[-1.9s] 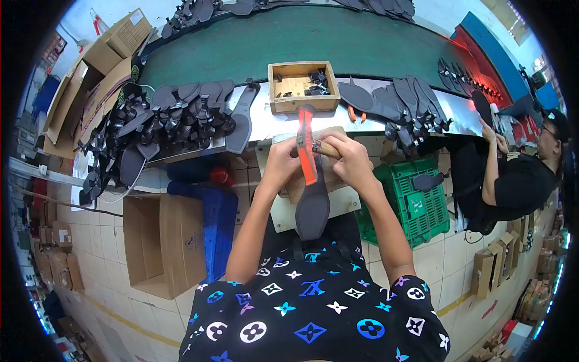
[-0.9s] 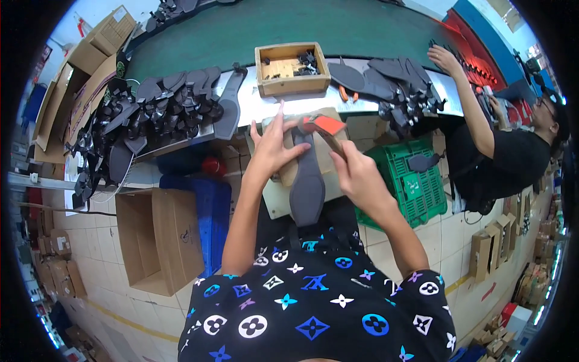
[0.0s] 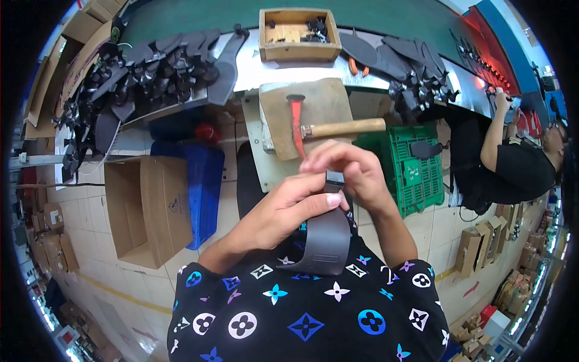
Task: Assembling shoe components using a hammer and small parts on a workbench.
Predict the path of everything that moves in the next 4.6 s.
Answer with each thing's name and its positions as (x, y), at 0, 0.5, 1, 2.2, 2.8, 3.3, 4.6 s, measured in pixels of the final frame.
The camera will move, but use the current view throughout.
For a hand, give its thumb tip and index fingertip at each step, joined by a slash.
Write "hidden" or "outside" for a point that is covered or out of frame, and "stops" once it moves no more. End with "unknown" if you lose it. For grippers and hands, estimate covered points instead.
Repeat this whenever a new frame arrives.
red-headed hammer with wooden handle: (317, 130) (317, 130) (317, 130) (343, 150) (354, 179) (374, 119) (340, 93)
dark heeled shoe sole: (326, 237) (336, 260) (299, 188) (219, 40) stops
dark heeled shoe sole: hidden hidden hidden (305, 134) (305, 134) (305, 134) (307, 151)
small black heel tip: (335, 177) (348, 201) (320, 124) hidden hidden hidden hidden
small black heel tip: hidden hidden hidden hidden hidden (356, 116) (311, 102)
left hand: (336, 202)/(343, 208) (344, 218)/(350, 234) (323, 135)/(316, 137) (288, 111)/(269, 85) (303, 36)/(305, 34) (330, 121)/(351, 109) (307, 108)/(302, 101)
right hand: (355, 165)/(316, 171) (373, 190)/(330, 204) (331, 132)/(320, 114) (354, 165)/(363, 168) (360, 187)/(359, 187) (361, 132)/(352, 111) (321, 105)/(317, 105)

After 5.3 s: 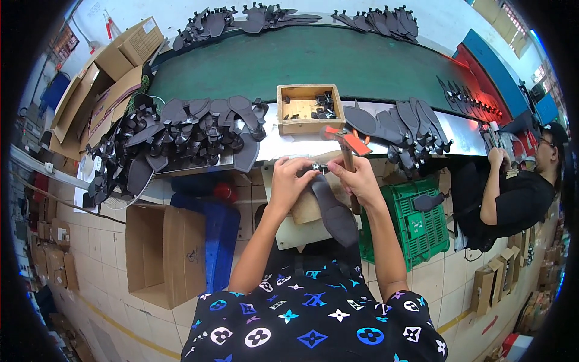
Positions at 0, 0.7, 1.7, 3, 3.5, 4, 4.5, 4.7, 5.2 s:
red-headed hammer with wooden handle: (347, 152) (347, 153) (320, 161) (338, 178) (326, 192) (332, 192) stops
dark heeled shoe sole: (333, 210) (326, 212) (327, 214) (326, 212) (330, 268) (338, 296) (343, 280) (322, 207) hidden
small black heel tip: (323, 168) (322, 167) hidden hidden (335, 223) (352, 255) hidden hidden hidden
left hand: (315, 173)/(310, 165) (324, 179)/(321, 163) (315, 175)/(312, 162) (317, 182)/(308, 150) (337, 231)/(336, 245) (346, 268)/(362, 266) (349, 247)/(350, 246) (290, 165)/(293, 166) (211, 130)/(179, 122)
right hand: (330, 166)/(330, 169) (329, 167)/(327, 170) (326, 173)/(325, 161) (347, 195)/(346, 180) (332, 201)/(333, 185) (371, 251)/(335, 260) (344, 238)/(332, 225) (378, 200)/(371, 182) (434, 131)/(439, 129)

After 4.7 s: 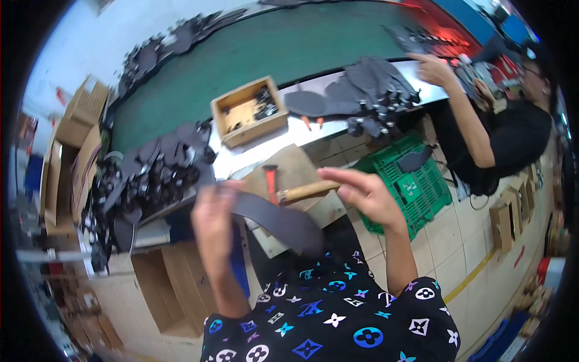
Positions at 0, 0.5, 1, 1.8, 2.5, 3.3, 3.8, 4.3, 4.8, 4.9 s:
red-headed hammer with wooden handle: (293, 194) (293, 194) (293, 194) (380, 199) (359, 210) (388, 154) (297, 138) (272, 167) (299, 156) (292, 176)
dark heeled shoe sole: hidden (392, 70) (271, 172) (244, 183) (270, 189) (270, 189) (282, 211) (293, 219) stops
small black heel tip: hidden hidden hidden hidden hidden (305, 196) (272, 160) (273, 166) stops
left hand: (228, 190)/(236, 186) (162, 172)/(133, 176) (242, 182)/(243, 173) (233, 155)/(240, 146) (253, 106)/(249, 102) (286, 215)/(297, 206) (272, 169)/(268, 159) (273, 181)/(268, 169) (278, 179)/(274, 167) (276, 178)/(274, 168)
right hand: (338, 191)/(327, 172) (396, 84)/(401, 80) (290, 193)/(286, 178) (369, 207)/(371, 214) (349, 214)/(348, 205) (316, 202)/(310, 185) (285, 162)/(282, 155) (286, 175)/(278, 163) (304, 191)/(303, 169) (298, 202)/(297, 180)

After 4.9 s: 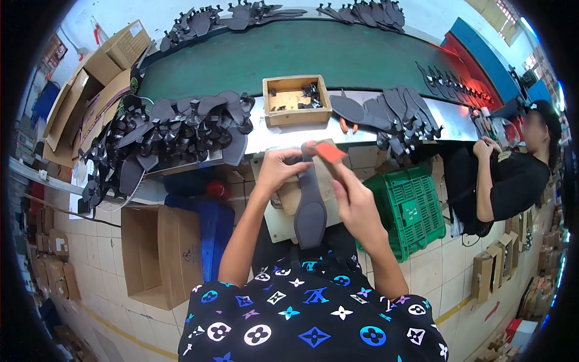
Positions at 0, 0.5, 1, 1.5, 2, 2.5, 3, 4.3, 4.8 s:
red-headed hammer with wooden handle: (332, 161) (337, 154) (337, 158) (322, 182) (322, 182) (322, 182) (322, 182) (372, 221) (395, 183)
dark heeled shoe sole: (309, 204) (308, 206) (314, 238) (323, 276) (329, 290) (376, 217) (412, 134) hidden hidden
small black heel tip: (307, 156) (303, 160) (308, 181) (328, 228) (330, 247) hidden hidden hidden hidden
left hand: (308, 164)/(308, 155) (306, 177)/(289, 139) (310, 195)/(305, 191) (330, 244)/(339, 256) (327, 262)/(335, 258) (377, 177)/(364, 144) (320, 173)/(312, 153) (300, 106)/(300, 97) (310, 94)/(308, 92)
right hand: (334, 183)/(338, 164) (341, 178)/(343, 160) (346, 175)/(348, 148) (340, 215)/(310, 232) (322, 256)/(305, 239) (382, 228)/(382, 212) (412, 143)/(417, 139) (360, 234)/(358, 240) (372, 194)/(365, 194)

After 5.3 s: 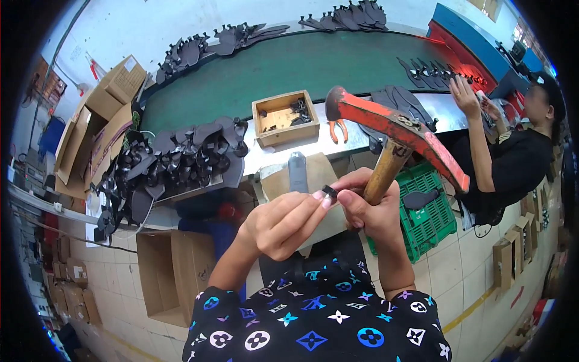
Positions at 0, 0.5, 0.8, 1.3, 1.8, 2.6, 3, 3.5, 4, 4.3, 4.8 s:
red-headed hammer with wooden handle: (396, 145) (317, 136) (298, 152) (290, 160) (326, 154) (341, 169) (290, 194) stops
dark heeled shoe sole: (299, 181) (298, 203) (305, 216) (306, 214) (304, 218) (303, 215) (287, 275) (280, 303) (278, 313) (273, 297) (140, 149)
small black heel tip: (329, 192) (301, 155) (301, 159) (299, 163) (298, 168) (300, 171) (297, 232) (325, 281) (326, 296) (314, 253) hidden
left hand: (313, 207)/(322, 200) (299, 161)/(294, 153) (300, 174)/(294, 164) (297, 174)/(292, 168) (297, 174)/(298, 166) (300, 180)/(299, 168) (299, 245)/(305, 252) (313, 296)/(325, 299) (311, 308)/(307, 312) (307, 271)/(302, 269) (146, 146)/(140, 150)
right hand: (340, 195)/(334, 186) (307, 160)/(309, 156) (306, 168)/(305, 160) (308, 169)/(307, 160) (329, 187)/(336, 182) (342, 189)/(342, 177) (310, 204)/(308, 194) (327, 291)/(318, 270) (325, 308)/(324, 282) (324, 272)/(301, 239) (381, 188)/(382, 183)

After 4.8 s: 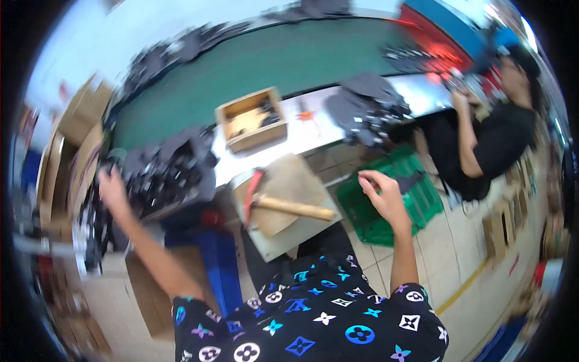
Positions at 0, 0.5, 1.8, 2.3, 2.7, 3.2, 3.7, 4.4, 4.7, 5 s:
red-headed hammer with wooden handle: (271, 204) (271, 204) (271, 204) (271, 204) (331, 206) (400, 210) (390, 178) (347, 164) (294, 133) (273, 145)
dark heeled shoe sole: hidden (394, 87) (410, 79) (399, 92) stops
dark heeled shoe sole: hidden hidden hidden (225, 181) (280, 214) (278, 213) (278, 213) (278, 213) (271, 205) (285, 215)
small black heel tip: hidden hidden hidden hidden hidden hidden (282, 132) (294, 195) (278, 178) (269, 168)
left hand: (113, 166)/(108, 171) (121, 176)/(106, 174) (132, 162)/(115, 162) (216, 176)/(199, 160) (263, 177)/(250, 163) (233, 124)/(230, 120) (275, 141)/(276, 123) (288, 201)/(284, 182) (271, 166)/(262, 150) (272, 176)/(266, 168)
right hand: (363, 182)/(363, 176) (399, 89)/(405, 89) (414, 62)/(408, 65) (267, 202)/(266, 153) (342, 226)/(348, 222) (385, 217)/(380, 219) (363, 194)/(358, 181) (302, 202)/(303, 188) (286, 163)/(287, 156) (274, 169)/(274, 163)

